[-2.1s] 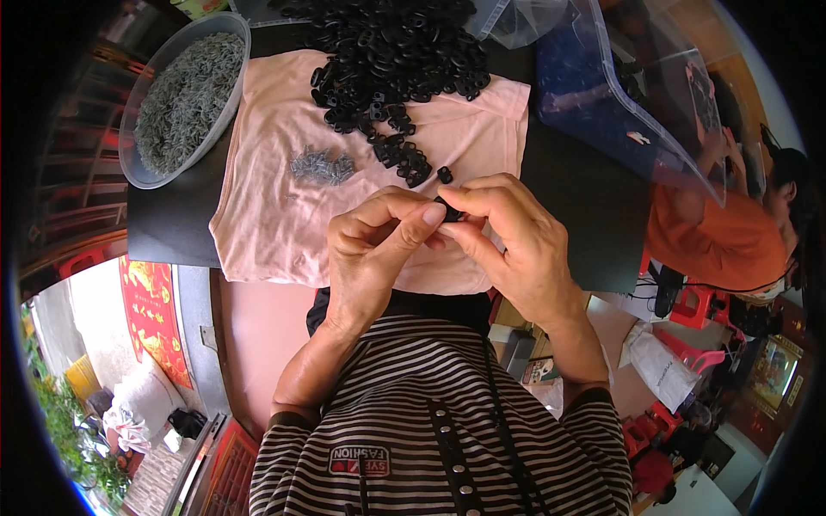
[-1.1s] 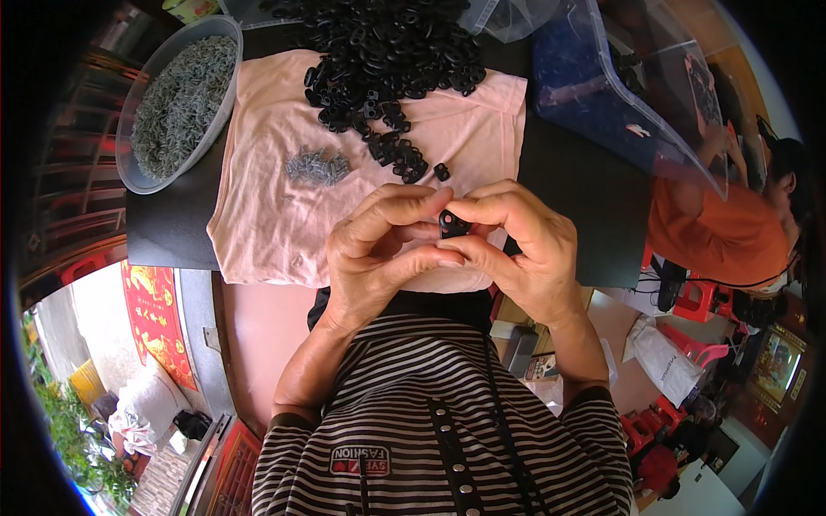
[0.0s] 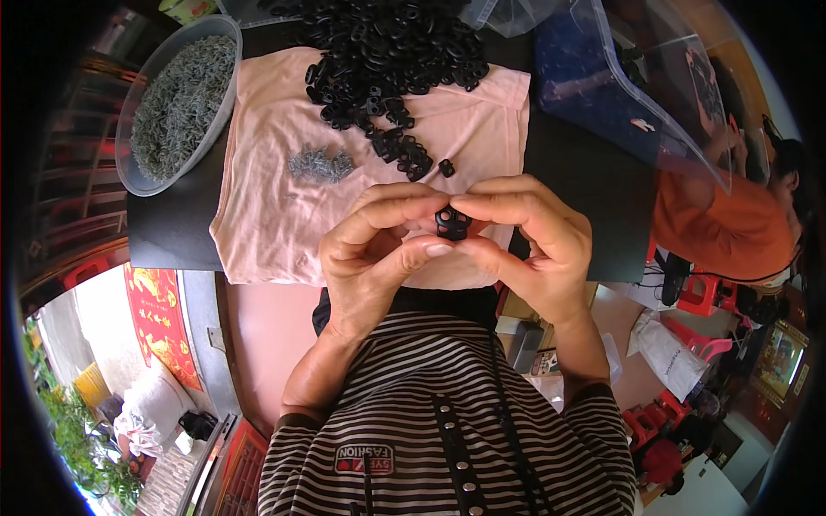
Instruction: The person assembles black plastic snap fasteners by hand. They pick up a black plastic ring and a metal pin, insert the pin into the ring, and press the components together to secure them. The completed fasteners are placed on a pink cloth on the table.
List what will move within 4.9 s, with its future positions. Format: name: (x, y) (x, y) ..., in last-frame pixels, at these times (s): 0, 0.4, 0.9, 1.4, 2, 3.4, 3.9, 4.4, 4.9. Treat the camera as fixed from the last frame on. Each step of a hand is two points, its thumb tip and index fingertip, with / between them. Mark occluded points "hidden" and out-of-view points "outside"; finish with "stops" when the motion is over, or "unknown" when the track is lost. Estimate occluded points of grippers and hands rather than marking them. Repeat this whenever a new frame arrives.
black plastic fastener: (452, 223) (449, 229) (453, 229) (455, 203) (452, 214) hidden hidden hidden hidden
small black plastic ring insert: (447, 168) (447, 168) (447, 168) (447, 168) (447, 168) (447, 187) (375, 224) (367, 220) (359, 204)
left hand: (440, 250)/(433, 202) (435, 249)/(433, 223) (440, 246)/(440, 223) (440, 222)/(408, 146) (431, 220)/(433, 206) (441, 219)/(434, 193) (384, 237)/(381, 220) (372, 233)/(378, 214) (360, 209)/(365, 189)
right hand: (464, 240)/(462, 200) (460, 248)/(457, 207) (467, 239)/(462, 213) (471, 216)/(471, 175) (471, 226)/(472, 206) (466, 190)/(462, 181) (373, 148)/(368, 145) (361, 151)/(355, 143) (400, 179)/(394, 165)

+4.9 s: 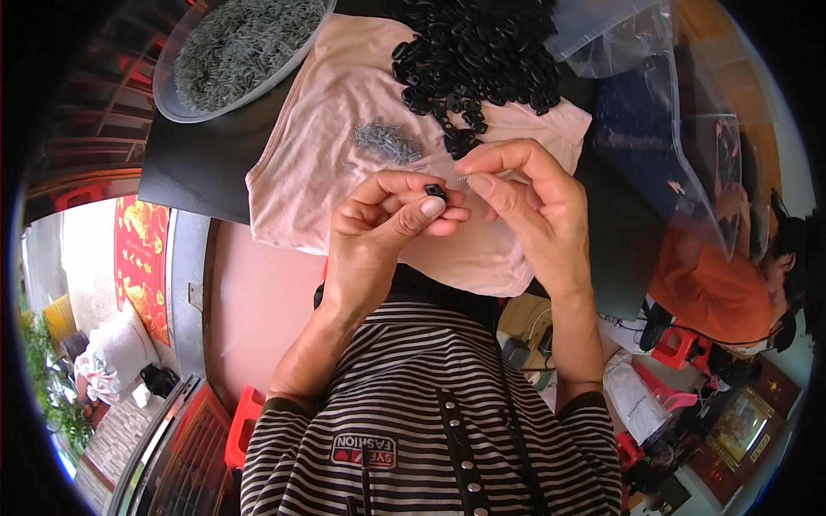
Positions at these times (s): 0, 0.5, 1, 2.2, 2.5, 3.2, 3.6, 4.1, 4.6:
small black plastic ring insert: (435, 192) (461, 201) (475, 199) (474, 203) (469, 195) (487, 197) (490, 198) (489, 206) (498, 189)
small metal spring pin: (462, 178) (477, 200) (485, 196) hidden hidden (499, 199) hidden hidden hidden
black oval plastic ring: hidden hidden hidden (524, 136) (521, 178) (523, 200) (508, 202) (503, 206) (510, 192)
left hand: (430, 198)/(436, 180) (445, 204)/(461, 197) (463, 204)/(473, 197) (469, 208)/(476, 201) (468, 204)/(474, 183) (481, 206)/(486, 195) (484, 211)/(492, 195) (478, 219)/(492, 201) (486, 197)/(503, 189)
right hand: (480, 180)/(476, 165) (493, 207)/(491, 192) (498, 204)/(498, 193) (525, 152)/(533, 129) (525, 193)/(529, 150) (538, 219)/(535, 181) (527, 218)/(523, 188) (516, 224)/(516, 202) (535, 208)/(528, 179)

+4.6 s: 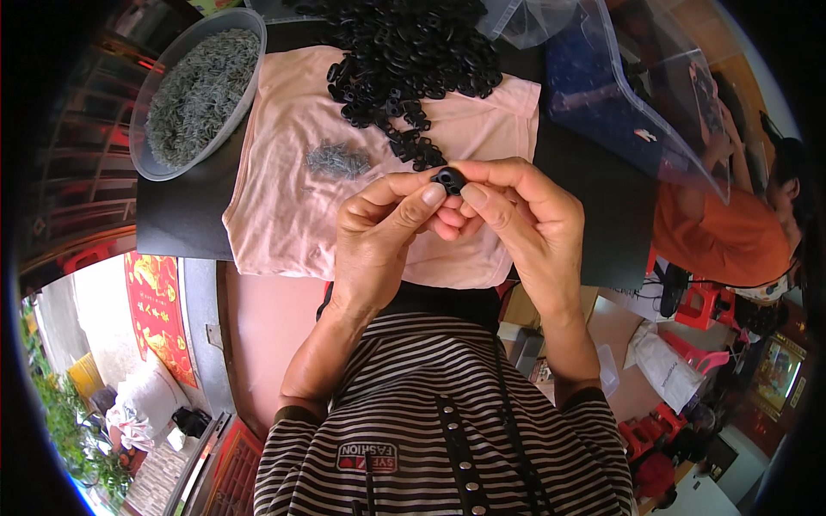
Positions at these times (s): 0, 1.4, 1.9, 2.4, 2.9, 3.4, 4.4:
small black plastic ring insert: (438, 181) (437, 256) (436, 225) (435, 197) (430, 192) (426, 187) (414, 187)
black oval plastic ring: (450, 181) (447, 253) (452, 251) (450, 192) (462, 184) (444, 182) (434, 184)
left hand: (428, 191)/(448, 179) (437, 273)/(446, 222) (440, 266)/(454, 219) (427, 212)/(435, 193) (424, 202)/(431, 196) (415, 196)/(425, 189) (413, 201)/(415, 187)
right hand: (476, 191)/(463, 163) (465, 252)/(454, 237) (470, 248)/(457, 233) (462, 204)/(456, 173) (475, 193)/(471, 169) (462, 190)/(457, 167) (449, 194)/(447, 168)

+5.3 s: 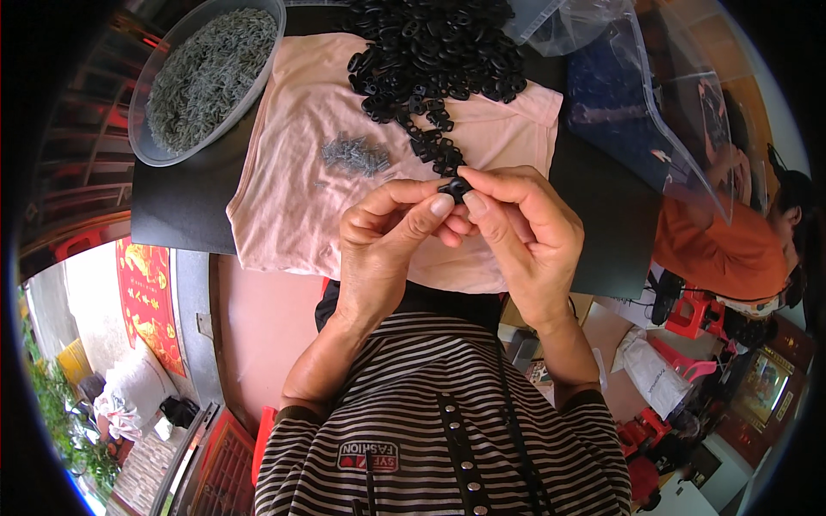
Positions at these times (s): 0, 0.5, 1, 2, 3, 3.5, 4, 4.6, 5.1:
small black plastic ring insert: (445, 191) (449, 193) (448, 193) (469, 222) hidden hidden hidden hidden hidden
black oval plastic ring: (458, 190) (462, 190) (460, 190) (472, 210) (491, 205) (504, 195) hidden hidden hidden
small black plastic ring insert: hidden hidden hidden hidden hidden hidden hidden (489, 107) (414, 239)
left hand: (437, 200)/(450, 192) (441, 205)/(454, 194) (442, 206)/(450, 192) (446, 239)/(445, 189) (459, 214)/(460, 179) (478, 217)/(479, 205) (475, 215)/(479, 205) (475, 211)/(481, 196) (409, 250)/(410, 233)
right hand: (479, 201)/(472, 172) (483, 199)/(476, 170) (485, 201)/(476, 171) (470, 238)/(480, 187) (486, 225)/(496, 189) (529, 198)/(531, 178) (681, 137)/(686, 128) (503, 118)/(501, 107) (448, 200)/(443, 192)

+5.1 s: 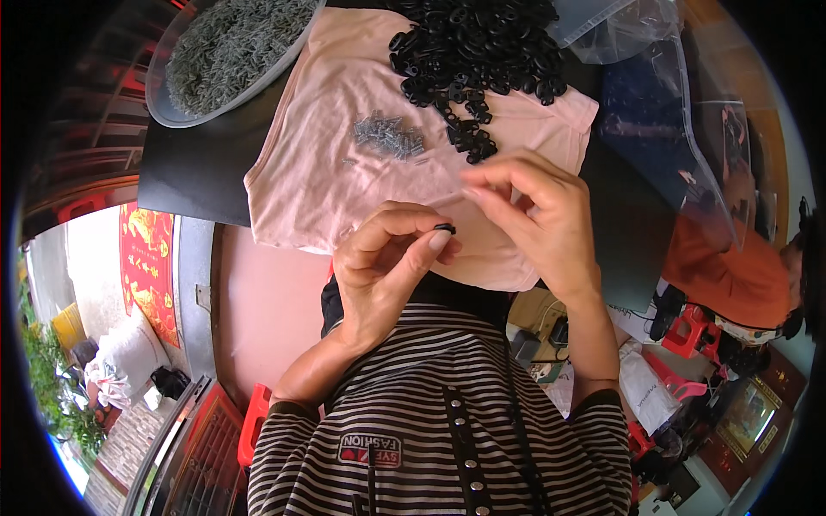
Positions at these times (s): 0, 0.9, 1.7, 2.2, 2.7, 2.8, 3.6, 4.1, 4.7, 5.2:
small black plastic ring insert: (444, 228) (424, 209) (463, 212) (478, 209) (478, 199) (478, 198) (473, 194) (475, 200) stops
small metal spring pin: hidden (446, 209) (474, 210) (492, 211) (493, 204) (493, 200) (487, 197) (489, 205) stops
left hand: (437, 239)/(441, 222) (414, 213)/(427, 205) (459, 222)/(466, 209) (467, 210)/(478, 204) (471, 203)/(484, 198) (468, 201)/(483, 195) (469, 197)/(478, 195) (475, 208)/(479, 202) (478, 206)/(481, 200) (476, 201)/(479, 195)
right hand: (482, 192)/(478, 184) (466, 212)/(468, 204) (489, 226)/(498, 220) (504, 215)/(507, 201) (504, 211)/(506, 193) (508, 210)/(511, 188) (519, 169)/(519, 151) (509, 102)/(513, 88) (517, 99)/(519, 83) (512, 103)/(513, 96)

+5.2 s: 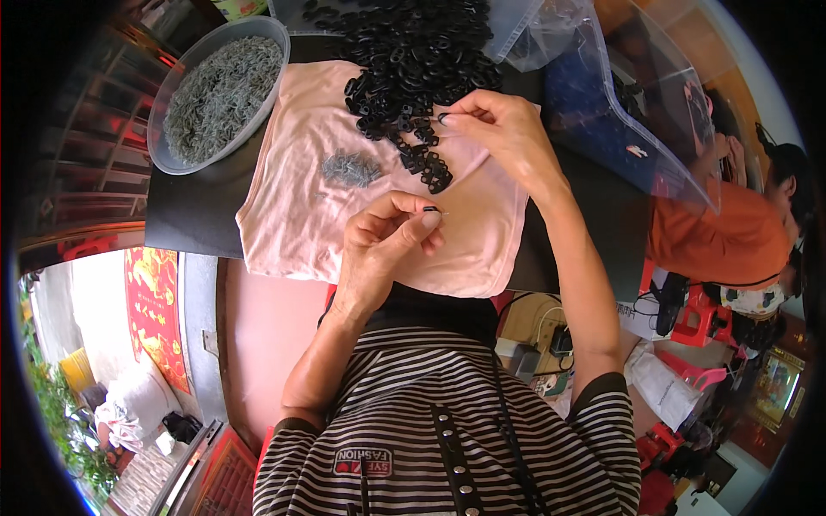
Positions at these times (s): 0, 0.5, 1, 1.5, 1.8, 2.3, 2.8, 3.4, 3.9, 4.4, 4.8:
small black plastic ring insert: (431, 210) (429, 176) (435, 181) (432, 183) (433, 184) (439, 185) (442, 181) hidden hidden hidden hidden
small metal spring pin: (445, 213) (447, 200) (449, 186) (447, 186) hidden hidden hidden hidden hidden hidden hidden
black oval plastic ring: (444, 117) (462, 168) (460, 174) (458, 175) (456, 178) (452, 181) (451, 185) (461, 193) (460, 221) (463, 212) (672, 118)
left hand: (427, 214)/(432, 210) (425, 183)/(435, 178) (431, 187)/(438, 183) (429, 190)/(436, 185) (430, 194)/(436, 184) (430, 197)/(440, 181) (432, 193)/(450, 187) (435, 198)/(452, 186) (447, 241)/(450, 204) (444, 225)/(446, 186) (460, 218)/(474, 202)
right hand: (453, 122)/(456, 116) (484, 169)/(468, 159) (482, 176)/(464, 160) (476, 184)/(463, 164) (471, 190)/(462, 165) (471, 192)/(462, 169) (466, 195)/(463, 168) (454, 219)/(472, 173) (466, 243)/(470, 206) (470, 226)/(473, 196) (666, 125)/(684, 104)

